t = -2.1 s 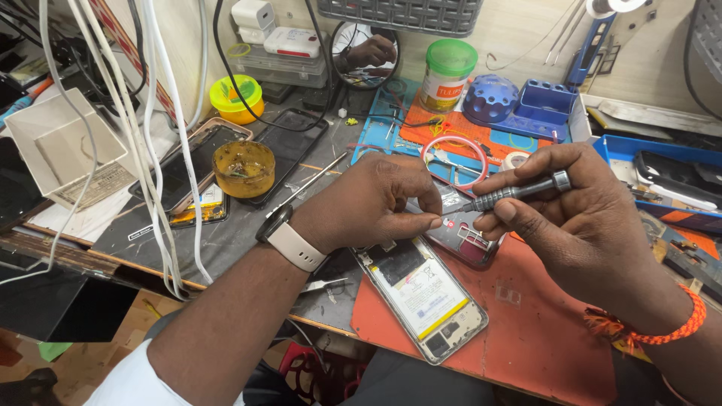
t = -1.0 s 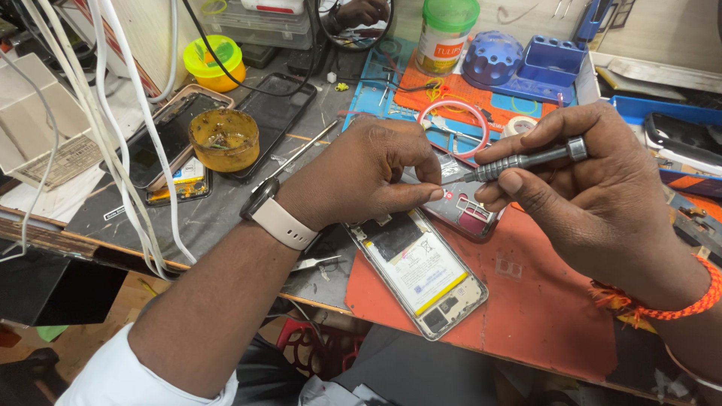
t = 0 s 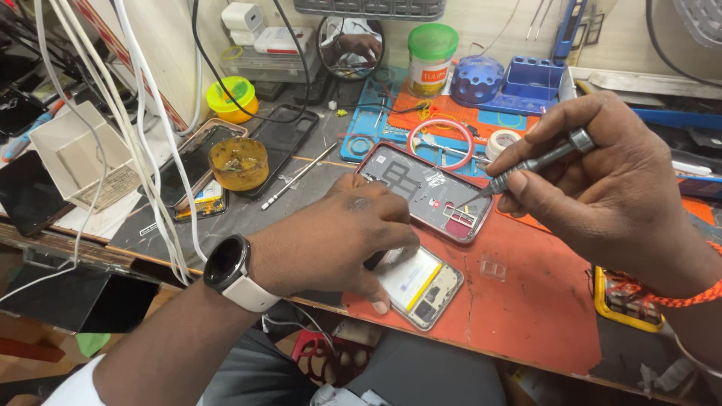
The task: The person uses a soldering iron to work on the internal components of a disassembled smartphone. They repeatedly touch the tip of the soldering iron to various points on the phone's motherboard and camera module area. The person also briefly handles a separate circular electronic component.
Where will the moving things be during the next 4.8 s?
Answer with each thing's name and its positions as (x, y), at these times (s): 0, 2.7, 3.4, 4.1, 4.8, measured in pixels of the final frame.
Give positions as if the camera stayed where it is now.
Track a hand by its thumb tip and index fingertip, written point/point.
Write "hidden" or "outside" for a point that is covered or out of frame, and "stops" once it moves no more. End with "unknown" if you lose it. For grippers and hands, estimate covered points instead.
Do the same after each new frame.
metal precision screwdriver: (532, 167) hidden (470, 230) (457, 235) (459, 228)
opened smartphone with exposed battery: (404, 274) hidden (385, 248) stops
left hand: (373, 314)/(408, 249) (386, 154)/(350, 149) (415, 136)/(388, 135) (419, 99)/(386, 93) (272, 332)/(250, 319)
right hand: (522, 178)/(539, 137) (290, 261)/(276, 212) (455, 263)/(459, 214) (459, 252)/(451, 222) (435, 269)/(431, 236)

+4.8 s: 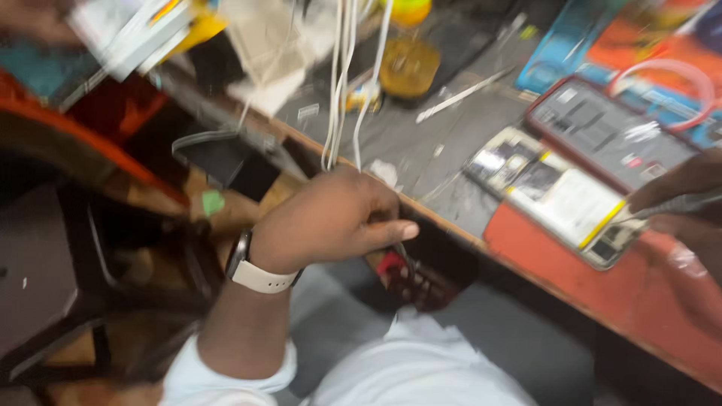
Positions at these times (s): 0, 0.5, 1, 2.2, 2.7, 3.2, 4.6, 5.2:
metal precision screwdriver: (680, 204) hidden hidden outside outside outside outside outside
left hand: (395, 246)/(371, 226) (362, 267)/(334, 238) (267, 252)/(270, 270) outside (672, 148)/(688, 135) (665, 158)/(675, 147) (670, 143)/(683, 136) (677, 138)/(696, 125)

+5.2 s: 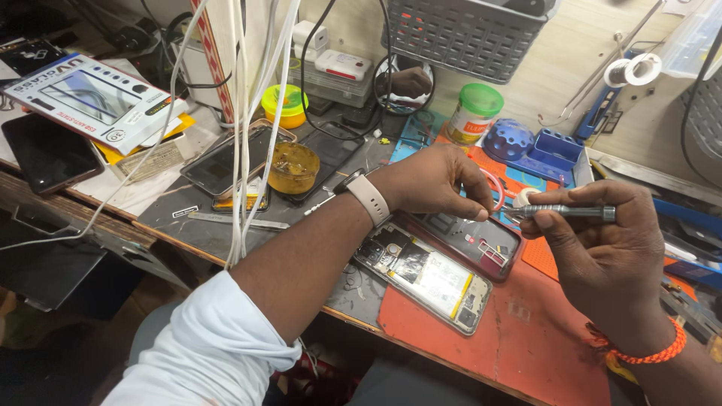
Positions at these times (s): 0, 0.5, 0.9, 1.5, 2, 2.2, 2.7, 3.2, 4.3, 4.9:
metal precision screwdriver: (558, 211) (566, 224) (538, 246) (528, 250) (529, 251) (528, 253) (519, 277) (513, 283) (519, 278) (515, 273)
left hand: (478, 220)/(486, 211) (459, 213)/(463, 201) (455, 214)/(452, 202) (457, 216)/(451, 201) (457, 217)/(451, 201) (457, 217)/(451, 202) (457, 217)/(449, 202) (458, 216)/(453, 200) stops
right hand: (544, 218)/(578, 195) (551, 239)/(586, 200) (525, 258)/(543, 221) (516, 261)/(528, 233) (517, 262)/(529, 236) (516, 263)/(531, 236) (501, 301)/(505, 248) (509, 311)/(502, 261) (509, 305)/(512, 242) (512, 299)/(510, 247)

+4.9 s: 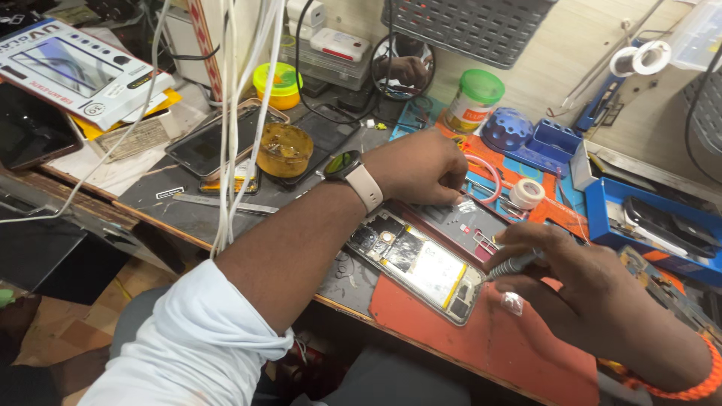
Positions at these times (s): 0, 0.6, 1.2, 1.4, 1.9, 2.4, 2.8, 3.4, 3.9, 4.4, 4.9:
metal precision screwdriver: (512, 265) (510, 222) (536, 209) (537, 210) (538, 211) (543, 210) (539, 215) (547, 213) (540, 221) (537, 220) (534, 221)
left hand: (455, 202)/(451, 187) (458, 198)/(454, 186) (465, 222)/(480, 209) (467, 220)/(475, 210) (470, 217)/(476, 206) (471, 214)/(475, 208) (470, 216)/(475, 209) (466, 216)/(472, 208) (463, 225)/(470, 219) stops
right hand: (508, 292)/(508, 239) (509, 234)/(521, 212) (534, 222)/(552, 200) (535, 224)/(553, 201) (535, 225)/(553, 204) (538, 225)/(558, 201) (533, 229)/(552, 204) (538, 228)/(560, 203) (534, 233)/(551, 211) (531, 236)/(547, 212) (529, 238)/(546, 215)

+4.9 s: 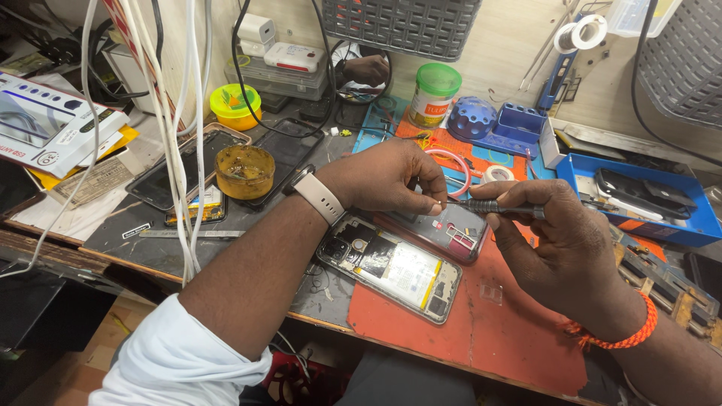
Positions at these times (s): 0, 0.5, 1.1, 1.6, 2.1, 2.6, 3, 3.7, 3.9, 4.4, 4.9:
metal precision screwdriver: (494, 206) (493, 208) (506, 232) (493, 243) (479, 256) (485, 250) (477, 251) (485, 251) (519, 202) (507, 206) (508, 205)
left hand: (433, 214)/(436, 210) (431, 216)/(437, 212) (432, 209)/(430, 200) (432, 211)/(424, 199) (428, 204)/(424, 192) (428, 212)/(418, 196) (430, 209)/(422, 197) (433, 211)/(430, 198) (434, 216)/(433, 203) (442, 222)/(442, 207) (444, 219)/(443, 205)
right hand: (493, 223)/(504, 200) (491, 224)/(504, 200) (497, 239)/(508, 212) (492, 254)/(493, 227) (475, 280)/(466, 220) (472, 279)/(473, 220) (471, 278)/(467, 223) (473, 267)/(480, 225) (502, 221)/(525, 187) (495, 224)/(512, 187) (495, 220)/(517, 184)

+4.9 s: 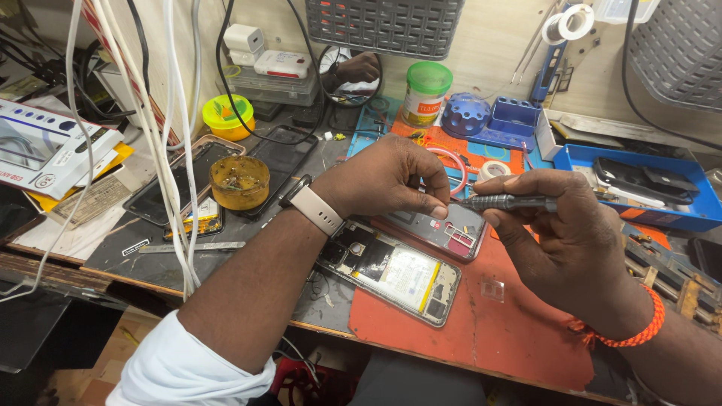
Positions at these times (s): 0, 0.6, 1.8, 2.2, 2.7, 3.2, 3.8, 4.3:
metal precision screwdriver: (504, 203) (502, 204) (482, 239) (481, 241) (472, 243) stops
left hand: (442, 220)/(441, 205) (441, 220)/(440, 206) (447, 204)/(428, 193) (449, 205)/(428, 193) (447, 199)/(424, 190) (415, 226)/(416, 215) (424, 218)/(425, 209) (444, 193)/(446, 168)
right hand: (493, 218)/(513, 181) (490, 220)/(507, 184) (478, 258)/(473, 221) (471, 263)/(473, 222) (459, 269)/(458, 214) (460, 268)/(458, 217) (456, 264)/(456, 211) (458, 266)/(452, 218)

